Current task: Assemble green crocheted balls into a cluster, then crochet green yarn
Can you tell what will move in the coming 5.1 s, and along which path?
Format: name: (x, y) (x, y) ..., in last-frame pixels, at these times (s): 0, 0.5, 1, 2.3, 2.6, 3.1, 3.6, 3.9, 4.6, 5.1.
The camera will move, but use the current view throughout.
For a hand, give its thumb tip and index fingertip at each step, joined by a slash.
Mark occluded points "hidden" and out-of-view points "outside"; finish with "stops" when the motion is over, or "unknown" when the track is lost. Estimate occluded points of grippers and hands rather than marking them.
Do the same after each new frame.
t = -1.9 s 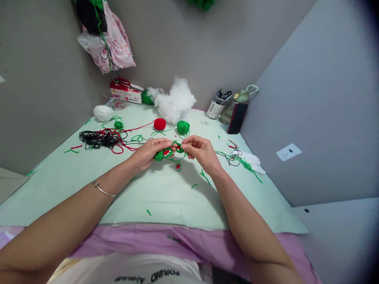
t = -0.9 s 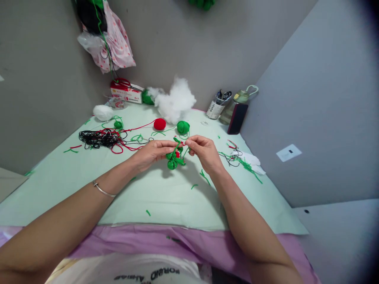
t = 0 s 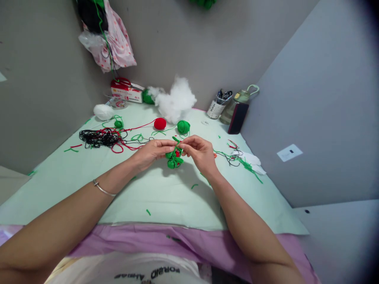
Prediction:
left hand: (176, 148)/(179, 146) (177, 149)/(179, 146) (177, 149)/(179, 146) (177, 148)/(179, 146) (178, 149)/(179, 146) (177, 149)/(178, 147) (176, 146)/(177, 143) (176, 147)/(177, 145) (176, 147)/(176, 144) (175, 145)/(171, 142)
right hand: (179, 144)/(183, 146) (179, 144)/(182, 146) (179, 144)/(181, 147) (179, 145)/(182, 146) (179, 146)/(181, 147) (178, 147)/(180, 148) (182, 143)/(180, 149) (179, 147)/(176, 152) (178, 147)/(180, 155) (181, 145)/(183, 151)

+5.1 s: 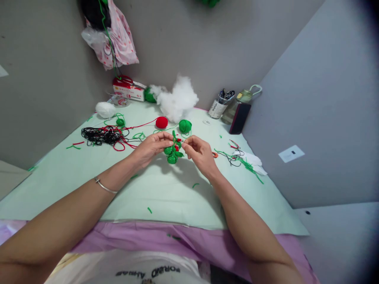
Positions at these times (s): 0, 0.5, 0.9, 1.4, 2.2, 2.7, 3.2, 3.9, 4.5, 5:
green crocheted toy with red and white details: (173, 152) (175, 158) (175, 162) (176, 164) (176, 167) (176, 170) (177, 167) (175, 152) (171, 153) (174, 152)
thin metal yarn needle: (180, 143) hidden hidden hidden hidden (191, 149) (196, 143) (196, 133) hidden hidden
left hand: (177, 144)/(174, 141) (179, 148)/(177, 145) (181, 151)/(177, 148) (179, 157)/(173, 147) (183, 158)/(180, 156) (185, 160)/(181, 164) (183, 160)/(182, 161) (180, 150)/(177, 143) (179, 145)/(174, 147) (178, 146)/(176, 143)
right hand: (183, 145)/(185, 150) (180, 147)/(182, 154) (180, 147)/(176, 143) (176, 152)/(176, 153) (178, 150)/(180, 153) (193, 136)/(193, 141) (199, 133)/(198, 137) (196, 137)/(196, 132) (180, 147)/(180, 145) (184, 144)/(183, 141)

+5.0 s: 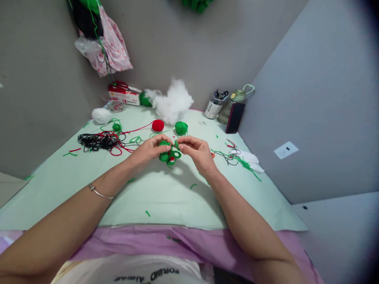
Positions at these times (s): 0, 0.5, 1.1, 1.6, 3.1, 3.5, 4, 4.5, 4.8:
green crocheted toy with red and white details: (169, 154) (167, 153) (165, 156) (168, 161) (161, 159) (161, 159) (161, 159) (162, 161) (164, 162)
thin metal yarn needle: hidden (185, 139) (183, 140) (193, 132) (172, 148) stops
left hand: (173, 148)/(172, 145) (169, 148)/(170, 148) (166, 139)/(166, 140) (172, 146)/(171, 148) (169, 139)/(166, 144) (169, 139)/(166, 145) (170, 139)/(166, 144) (172, 141)/(168, 146) (173, 144)/(172, 145)
right hand: (179, 146)/(178, 143) (187, 140)/(185, 132) (183, 141)/(183, 140) (193, 134)/(193, 133) (174, 151)/(175, 153) (175, 152)/(175, 153) (175, 151)/(175, 153) (175, 150)/(177, 151) (175, 149)/(176, 150)

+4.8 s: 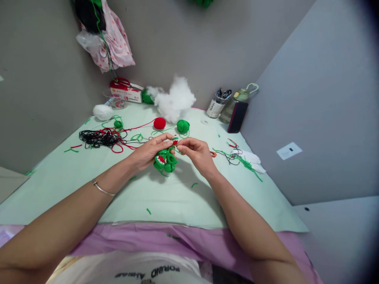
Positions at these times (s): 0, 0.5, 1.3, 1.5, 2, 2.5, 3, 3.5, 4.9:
thin metal yarn needle: (176, 146) (178, 145) (181, 144) (182, 144) (184, 138) (175, 145) (176, 145) (176, 145) (182, 140)
left hand: (175, 142)/(174, 143) (177, 145)/(174, 147) (179, 150)/(174, 151) (178, 150)/(175, 150) (173, 142)/(171, 138) (171, 140)/(169, 137) (174, 142)/(170, 140) (175, 142)/(172, 140) (180, 152)/(176, 157)
right hand: (177, 147)/(178, 148) (184, 145)/(180, 139) (179, 146)/(179, 148) (182, 140)/(185, 143) (186, 138)/(186, 141) (181, 147)/(178, 151) (179, 146)/(179, 150) (177, 146)/(178, 149) (181, 144)/(182, 147)

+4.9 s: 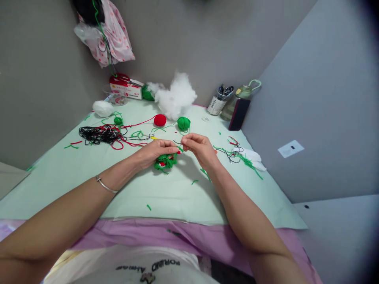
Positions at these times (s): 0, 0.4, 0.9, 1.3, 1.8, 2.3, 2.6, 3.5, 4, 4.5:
green crocheted toy with red and white details: (166, 162) (166, 161) (162, 161) (162, 163) (163, 161) (162, 152) (161, 152) (162, 155) stops
thin metal yarn needle: (182, 136) (179, 140) (176, 143) (179, 137) (192, 136) (179, 142) (178, 143) (178, 144) (178, 142) (178, 140)
left hand: (180, 149)/(176, 154) (180, 148)/(175, 153) (179, 149)/(172, 152) (179, 152)/(177, 154) (179, 153)/(176, 154) (174, 143)/(173, 142) (174, 143)/(173, 142) (174, 146)/(173, 145) (175, 143)/(174, 142) (176, 142)/(172, 146)
right hand: (181, 141)/(182, 144) (178, 144)/(179, 146) (177, 143)/(178, 145) (179, 137)/(182, 141) (192, 131)/(195, 135) (182, 141)/(181, 144) (182, 144)/(180, 148) (181, 146)/(181, 149) (179, 145)/(178, 146) (178, 142)/(177, 140)

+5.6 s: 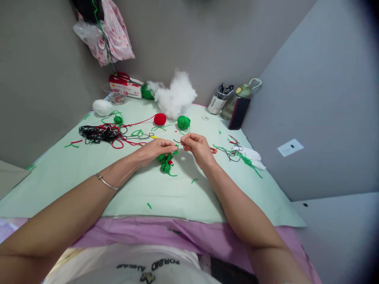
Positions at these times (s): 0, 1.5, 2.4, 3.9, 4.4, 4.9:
green crocheted toy with red and white details: (166, 162) (165, 159) (164, 159) (160, 146) (163, 144) (163, 152)
left hand: (179, 150)/(175, 155) (176, 147)/(176, 149) (177, 148)/(174, 144) (162, 128)/(161, 125) (162, 128)/(161, 126) (175, 140)/(177, 139)
right hand: (180, 141)/(182, 144) (189, 139)/(187, 141) (180, 142)/(180, 153) (183, 161)/(179, 165) (164, 154)/(163, 145) (189, 134)/(187, 132)

